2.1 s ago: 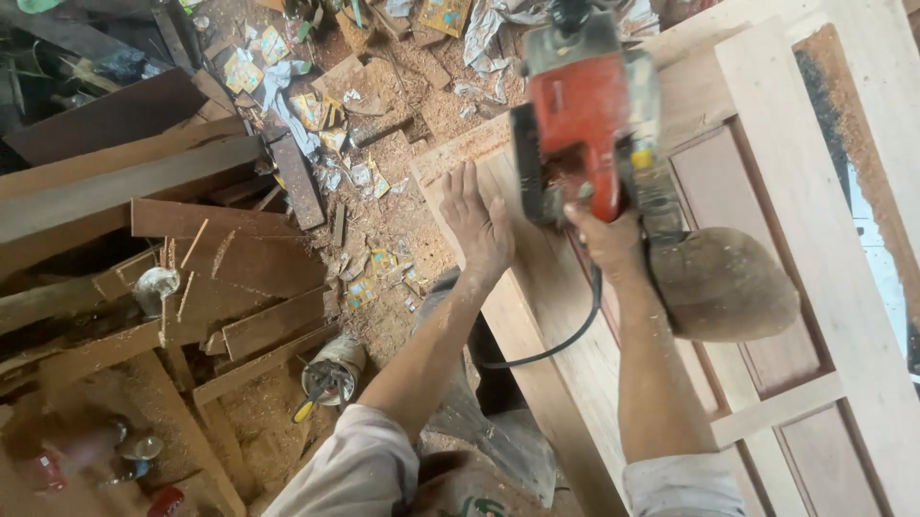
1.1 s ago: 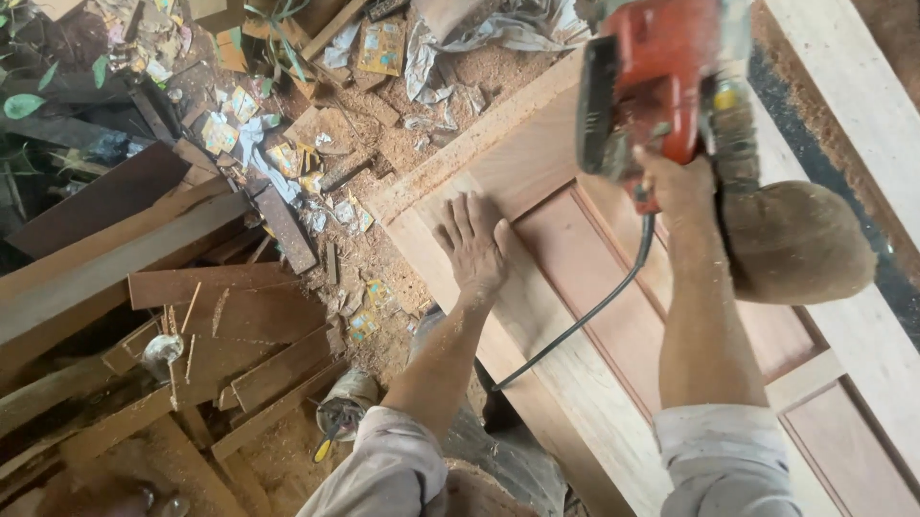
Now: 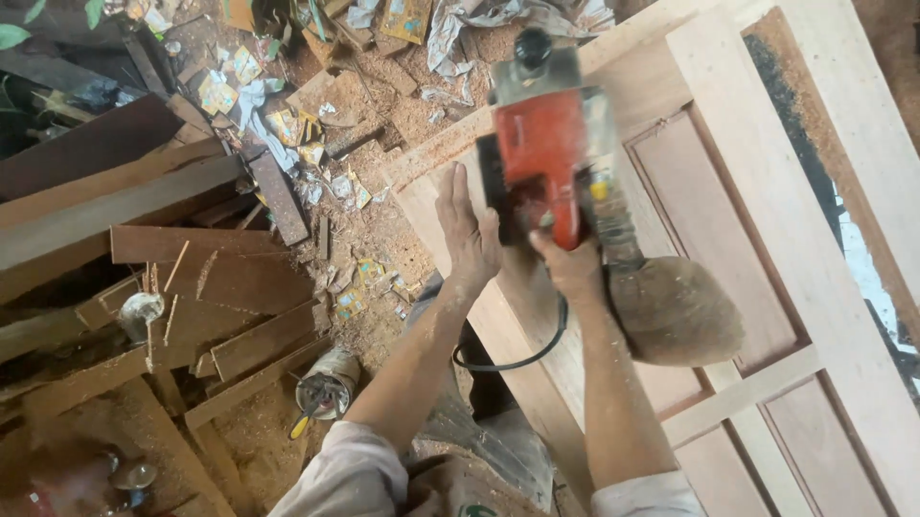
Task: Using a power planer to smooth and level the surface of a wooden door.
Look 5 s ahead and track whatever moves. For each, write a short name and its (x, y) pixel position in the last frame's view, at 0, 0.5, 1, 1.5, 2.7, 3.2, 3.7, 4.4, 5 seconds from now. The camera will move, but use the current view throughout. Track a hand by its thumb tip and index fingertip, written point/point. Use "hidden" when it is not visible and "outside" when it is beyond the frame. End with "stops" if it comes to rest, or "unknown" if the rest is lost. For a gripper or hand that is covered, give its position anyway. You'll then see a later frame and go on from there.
red power planer with dust bag: (546, 148) (548, 142) (757, 37) (749, 36) (575, 116) (716, 258) (798, 437) (689, 251) (556, 116)
left hand: (492, 211)/(461, 168) (525, 199)/(499, 149) (519, 186)/(488, 156) (512, 185)/(486, 154) (507, 232)/(494, 193) (515, 261)/(501, 223) (518, 253)/(505, 211) (388, 268)/(369, 237) (338, 327)/(316, 310)
right hand: (530, 232)/(554, 219) (540, 233)/(558, 221) (695, 118)/(710, 129) (701, 117)/(710, 122) (539, 194)/(555, 187) (652, 301)/(671, 301) (712, 431)/(719, 445) (615, 296)/(635, 310) (517, 195)/(531, 210)

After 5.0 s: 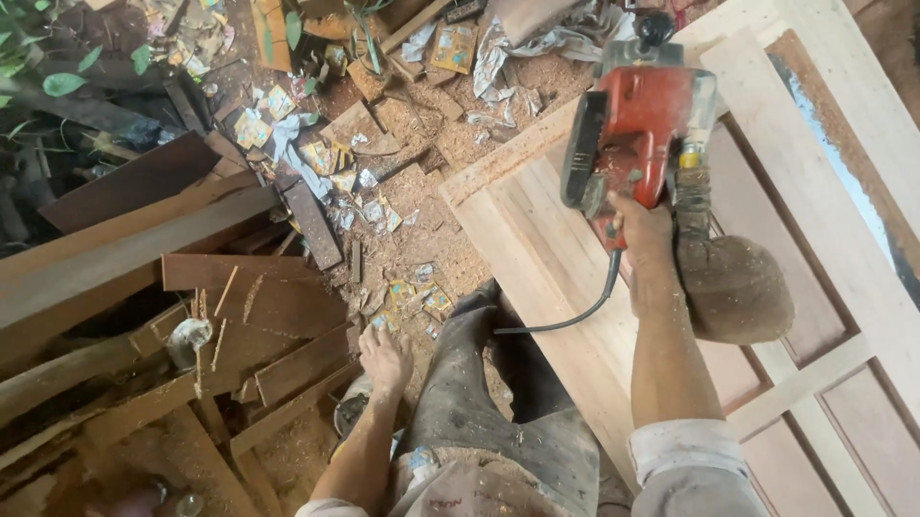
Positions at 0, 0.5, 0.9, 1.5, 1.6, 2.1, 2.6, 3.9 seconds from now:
red power planer with dust bag: (644, 122) (550, 159) (631, 105) (786, 42) (779, 43) (689, 105) (551, 148) (727, 386)
left hand: (409, 338)/(385, 322) (479, 256)/(452, 227) (483, 277)/(458, 246) (534, 169)/(517, 154) (532, 170)/(520, 155) (526, 171)/(513, 146) (550, 139)/(537, 95) (740, 393)/(743, 349)
right hand: (606, 195)/(619, 209) (535, 239)/(560, 234) (591, 188)/(616, 187) (738, 112)/(745, 118) (740, 113)/(752, 119) (642, 171)/(650, 189) (513, 221)/(537, 214) (635, 424)/(645, 428)

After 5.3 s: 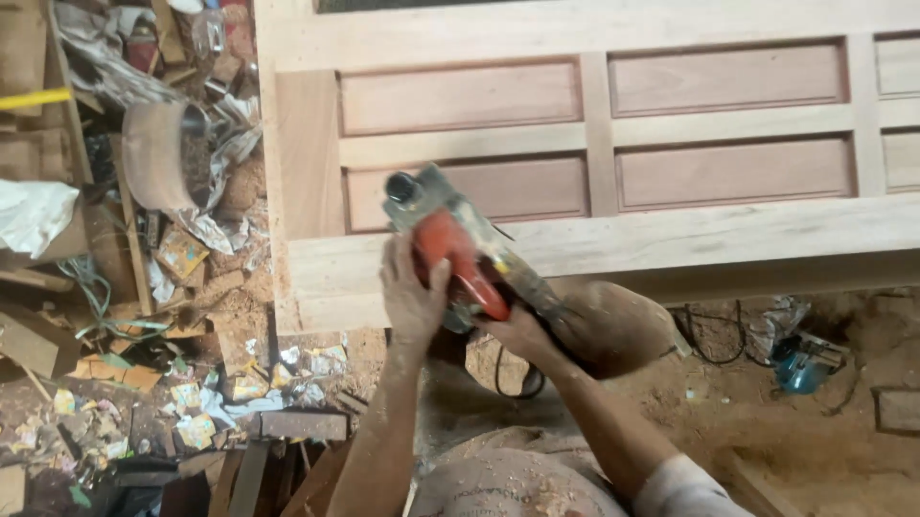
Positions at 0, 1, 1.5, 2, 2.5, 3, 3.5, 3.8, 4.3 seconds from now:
red power planer with dust bag: (450, 251) (627, 97) (648, 24) (624, 184) (694, 247) (914, 222) outside outside outside
left hand: (448, 263)/(408, 233) (539, 206)/(505, 207) (544, 204)/(510, 205) (527, 224)/(494, 221) (540, 227)/(511, 223) (646, 163)/(617, 150) (649, 94)/(621, 79) (672, 83)/(636, 70) (675, 77)/(639, 62)
right hand: (472, 323)/(484, 299) (656, 161)/(662, 151) (672, 75)/(679, 76) (660, 238)/(661, 225) (744, 320)/(727, 305) (886, 286)/(906, 274) outside (915, 157)/outside (894, 25)/(918, 20)

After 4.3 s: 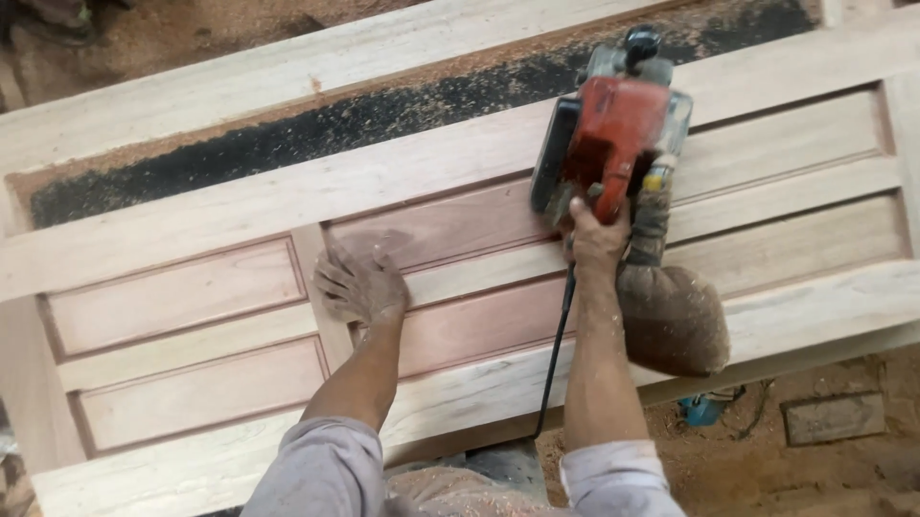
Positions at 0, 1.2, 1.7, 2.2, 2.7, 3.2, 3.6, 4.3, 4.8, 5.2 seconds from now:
red power planer with dust bag: (618, 132) (304, 166) (432, 123) (617, 130) (518, 133) (320, 201) (285, 295) (310, 421) (395, 314) (588, 253)
left hand: (380, 252)/(333, 246) (330, 319)/(288, 318) (335, 320)/(296, 319) (328, 325)/(292, 321) (317, 335)/(284, 326) (308, 345)/(281, 334) (261, 364)/(257, 346) (306, 473)/(253, 458) (384, 342)/(334, 310) (551, 307)/(523, 273)
right hand: (567, 197)/(595, 185) (332, 237)/(338, 219) (448, 194)/(456, 175) (628, 146)/(620, 132) (528, 186)/(544, 173) (353, 245)/(359, 227) (340, 345)/(358, 333) (386, 460)/(398, 441) (426, 385)/(430, 357) (587, 324)/(596, 304)

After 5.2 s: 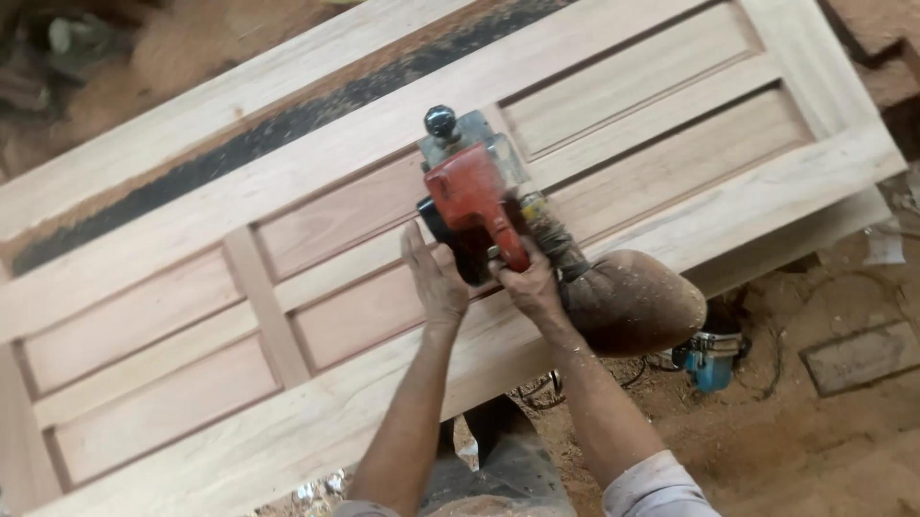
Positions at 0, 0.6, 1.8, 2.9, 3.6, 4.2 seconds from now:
red power planer with dust bag: (471, 194) (765, 64) (580, 150) (163, 365) outside outside
left hand: (442, 248)/(413, 224) (566, 260)/(532, 229) (534, 303)/(509, 269) (119, 502)/outside outside outside
right hand: (494, 265)/(501, 247) (732, 128)/(757, 113) (573, 227)/(591, 212) (215, 409)/(232, 402) outside/(4, 484) outside/(29, 494)

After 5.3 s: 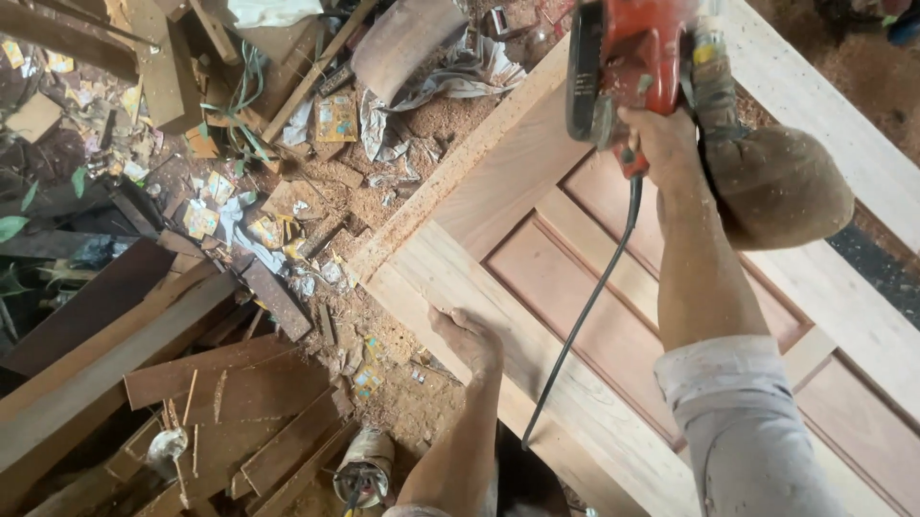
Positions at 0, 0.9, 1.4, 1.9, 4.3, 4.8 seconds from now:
red power planer with dust bag: (640, 43) (858, 192) outside outside outside outside
left hand: (455, 311)/(429, 302) (453, 312)/(443, 304) (473, 303)/(438, 297) (499, 289)/(470, 256) unknown
right hand: (616, 112)/(635, 113) (788, 244)/(802, 245) outside outside outside outside

